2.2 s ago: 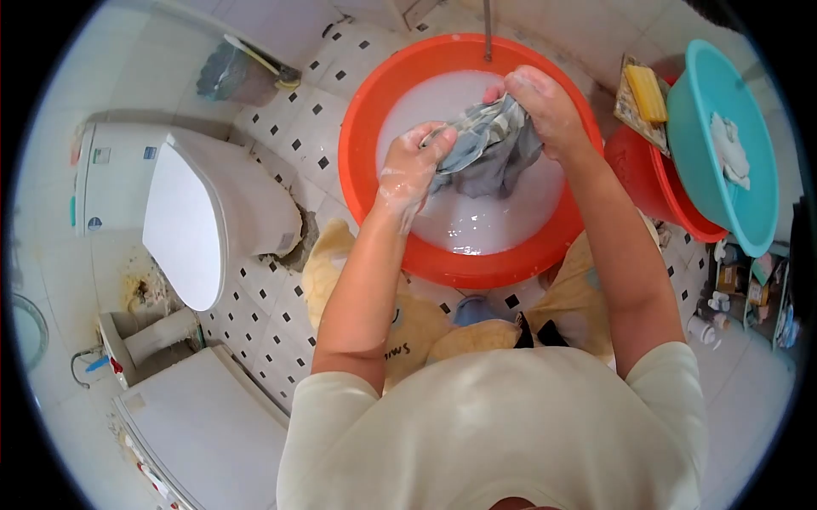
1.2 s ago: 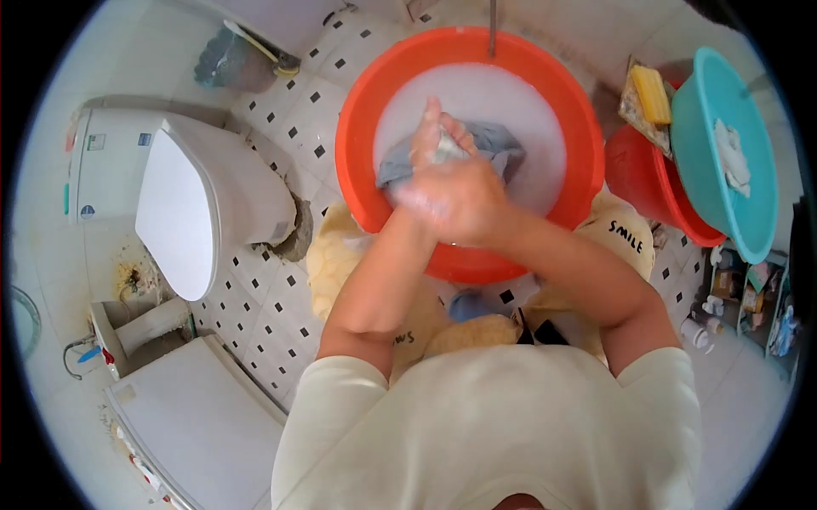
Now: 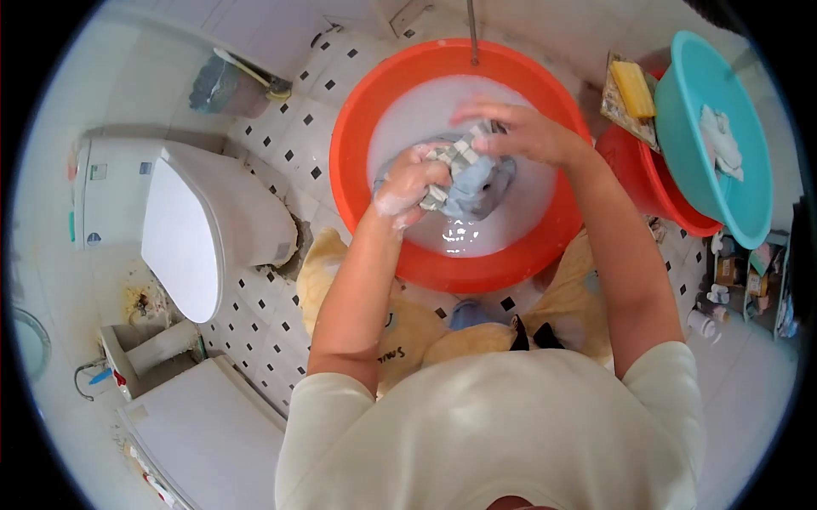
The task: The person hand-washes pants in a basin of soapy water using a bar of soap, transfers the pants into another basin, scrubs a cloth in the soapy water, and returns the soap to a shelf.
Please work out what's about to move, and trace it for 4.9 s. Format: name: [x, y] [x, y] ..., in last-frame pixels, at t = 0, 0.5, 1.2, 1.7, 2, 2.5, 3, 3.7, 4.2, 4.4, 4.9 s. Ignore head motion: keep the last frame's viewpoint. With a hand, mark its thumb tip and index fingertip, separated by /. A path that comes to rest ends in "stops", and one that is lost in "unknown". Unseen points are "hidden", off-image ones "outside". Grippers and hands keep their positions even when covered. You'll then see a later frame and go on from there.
gray pants: [470, 176] [468, 160] [462, 173] [468, 171] [418, 164] [470, 185] [396, 185] [450, 194] [417, 180] [427, 178] [412, 175]
left hand: [446, 176]/[466, 155] [419, 149]/[431, 124] [406, 143]/[417, 153] [439, 159]/[446, 145] [478, 172]/[464, 140] [419, 111]/[444, 125] [414, 122]/[440, 146] [398, 115]/[422, 116] [449, 158]/[467, 140] [483, 181]/[493, 170] [443, 158]/[452, 136]
right hand: [479, 141]/[465, 125] [506, 146]/[507, 131] [393, 195]/[388, 186] [493, 74]/[489, 94] [461, 149]/[463, 148] [482, 168]/[469, 152] [416, 215]/[419, 196] [421, 143]/[418, 113] [437, 269]/[436, 252] [474, 141]/[483, 156] [498, 151]/[491, 146]

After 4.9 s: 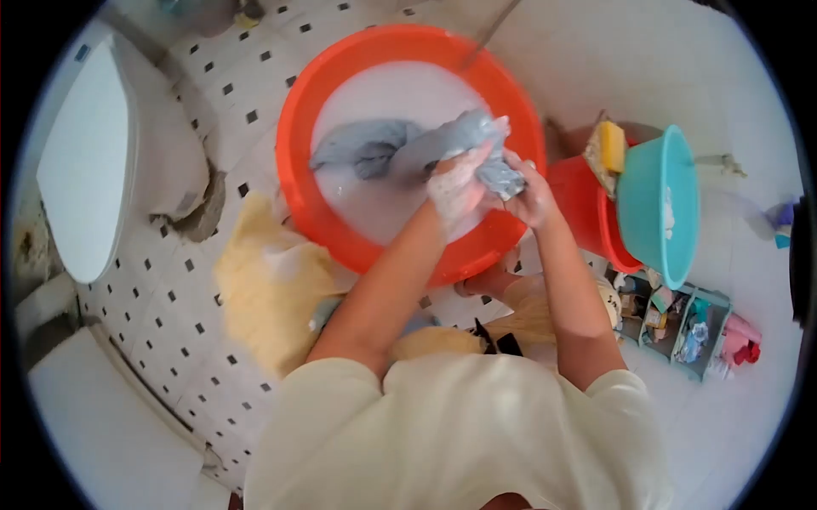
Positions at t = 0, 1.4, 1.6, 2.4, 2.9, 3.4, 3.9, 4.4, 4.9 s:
gray pants: [421, 148] [469, 188] [516, 181] [418, 139] [429, 147] [428, 145] [426, 145] [429, 151] [440, 164]
yellow bar of soap: [611, 145] [611, 145] [611, 145] [611, 131] [493, 167] [406, 197] [423, 186] [396, 243] [397, 210]
left hand: [488, 146]/[497, 129] [412, 161]/[446, 153] [417, 89]/[447, 98] [417, 163]/[452, 154] [442, 188]/[476, 187] [414, 198]/[444, 192] [421, 191]/[438, 188] [404, 179]/[435, 178] [395, 183]/[419, 181]
right hand: [515, 158]/[502, 150] [572, 264]/[568, 235] [621, 297]/[615, 264] [608, 122]/[628, 116] [509, 173]/[499, 153] [411, 200]/[413, 187] [421, 190]/[429, 171] [409, 252]/[403, 213] [405, 221]/[402, 199]

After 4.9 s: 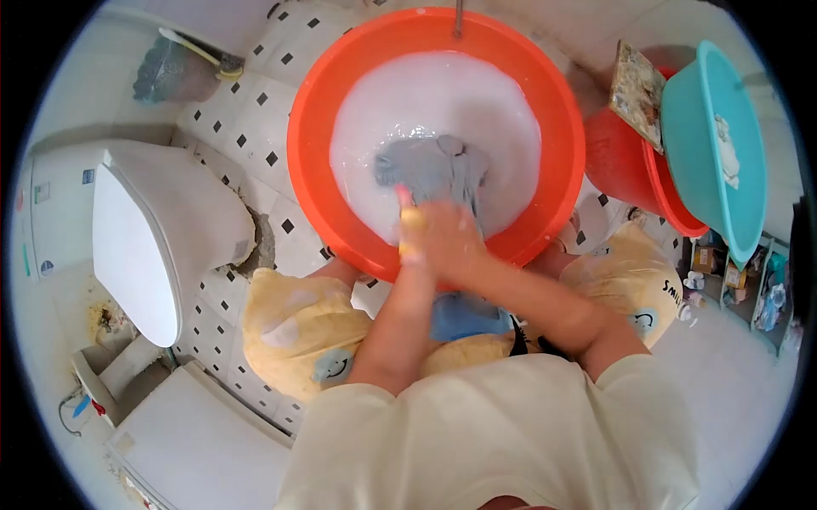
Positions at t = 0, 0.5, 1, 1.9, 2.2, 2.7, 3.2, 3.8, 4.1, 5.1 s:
gray pants: [434, 173] [426, 179] [433, 203] [451, 226] [447, 192] [416, 182] [410, 199] [429, 203] [437, 204] [453, 180]
yellow bar of soap: [412, 227] [457, 202] [434, 290] [483, 160] [496, 245] [475, 218] [431, 209] [470, 229] [462, 285] [537, 122]
left hand: [391, 209]/[416, 200] [382, 189]/[422, 166] [415, 211]/[437, 201] [428, 193]/[455, 185] [366, 129]/[429, 112] [412, 193]/[447, 191] [447, 220]/[474, 204] [408, 197]/[440, 184] [413, 172]/[436, 169] [387, 146]/[453, 120]
right hand: [413, 244]/[404, 223] [434, 218]/[451, 180] [445, 305]/[422, 270] [461, 165]/[464, 156] [460, 208]/[445, 211] [464, 235]/[440, 203] [434, 224]/[432, 187] [467, 259]/[460, 219] [457, 307]/[443, 263] [544, 87]/[540, 84]

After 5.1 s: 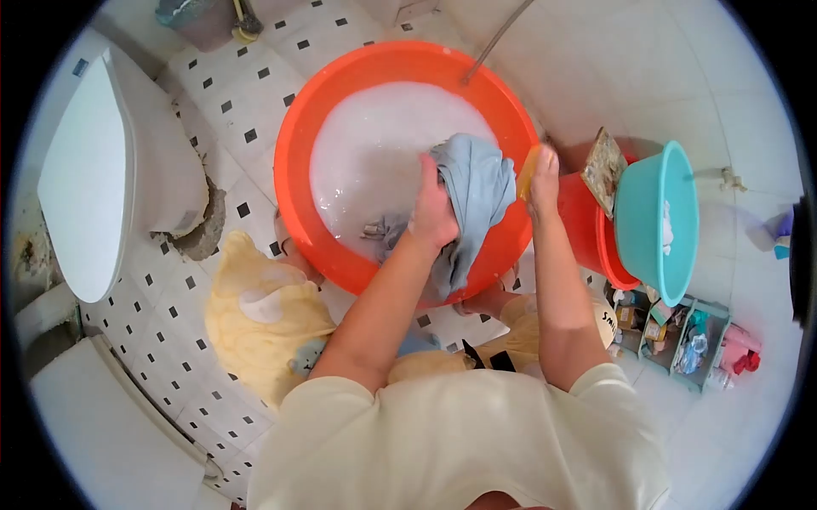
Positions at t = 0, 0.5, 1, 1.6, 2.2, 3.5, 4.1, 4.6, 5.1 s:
gray pants: [470, 198] [451, 184] [447, 212] [445, 206] [397, 187] [425, 188] [387, 183] [384, 181] [402, 192]
yellow bar of soap: [527, 173] [476, 258] [485, 170] [486, 163] [436, 209] [607, 169] stops
left hand: [423, 152]/[484, 150] [386, 89]/[445, 95] [408, 189]/[459, 189] [432, 172]/[466, 162] [416, 167]/[464, 163] [339, 153]/[375, 137] [439, 185]/[442, 174] [444, 189]/[445, 179] [454, 199]/[463, 193]
right hand: [542, 148]/[536, 145] [449, 219]/[433, 213] [476, 172]/[472, 168] [467, 169]/[477, 156] [437, 218]/[448, 187] [474, 198]/[472, 181] [435, 187]/[447, 187] [438, 189]/[445, 186] [452, 202]/[454, 200]

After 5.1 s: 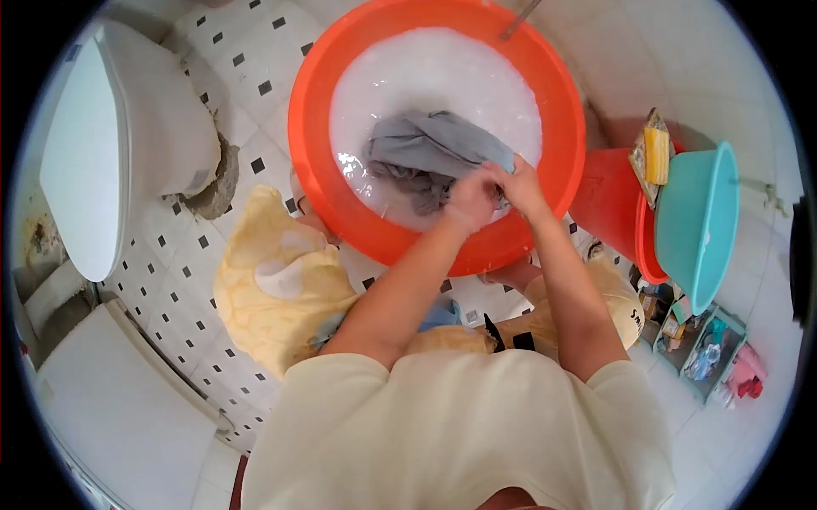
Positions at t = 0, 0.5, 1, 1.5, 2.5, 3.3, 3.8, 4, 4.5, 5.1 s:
gray pants: [431, 153] [428, 163] [416, 161] [433, 162] [452, 172] [533, 82] [411, 109] [408, 139] [394, 139] [393, 109]
left hand: [491, 166]/[501, 160] [485, 156]/[487, 150] [473, 146]/[481, 146] [505, 164]/[494, 169] [485, 161]/[494, 160] [492, 30]/[495, 41] [430, 140]/[446, 113] [432, 183]/[442, 165] [438, 178]/[428, 180] [439, 148]/[446, 152]
right hand: [487, 168]/[490, 165] [491, 146]/[505, 141] [483, 139]/[491, 139] [500, 157]/[506, 154] [484, 154]/[498, 161] [594, 145]/[571, 74] [481, 147]/[478, 113] [504, 155]/[488, 127] [488, 154]/[493, 129] [439, 150]/[450, 143]

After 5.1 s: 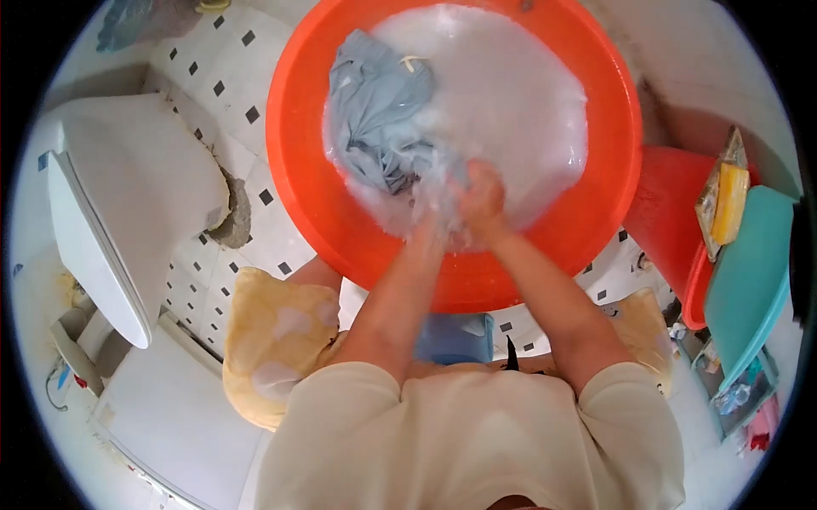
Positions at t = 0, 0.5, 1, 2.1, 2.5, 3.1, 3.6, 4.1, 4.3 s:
gray pants: [389, 127] [398, 139] [399, 121] [441, 130] [436, 120] [491, 172] [444, 78] [435, 116] [433, 128]
left hand: [454, 167]/[465, 167] [453, 171]/[459, 191] [450, 157]/[458, 158] [485, 181]/[479, 169] [442, 153]/[464, 153] [484, 170]/[488, 166] [431, 140]/[427, 103] [470, 213]/[460, 178] [486, 203]/[464, 165]
right hand: [449, 178]/[464, 164] [488, 190]/[489, 166] [437, 160]/[461, 144] [514, 150]/[536, 136] [477, 192]/[475, 162] [495, 136]/[503, 121] [479, 118]/[483, 80] [447, 158]/[456, 144] [473, 140]/[448, 135]

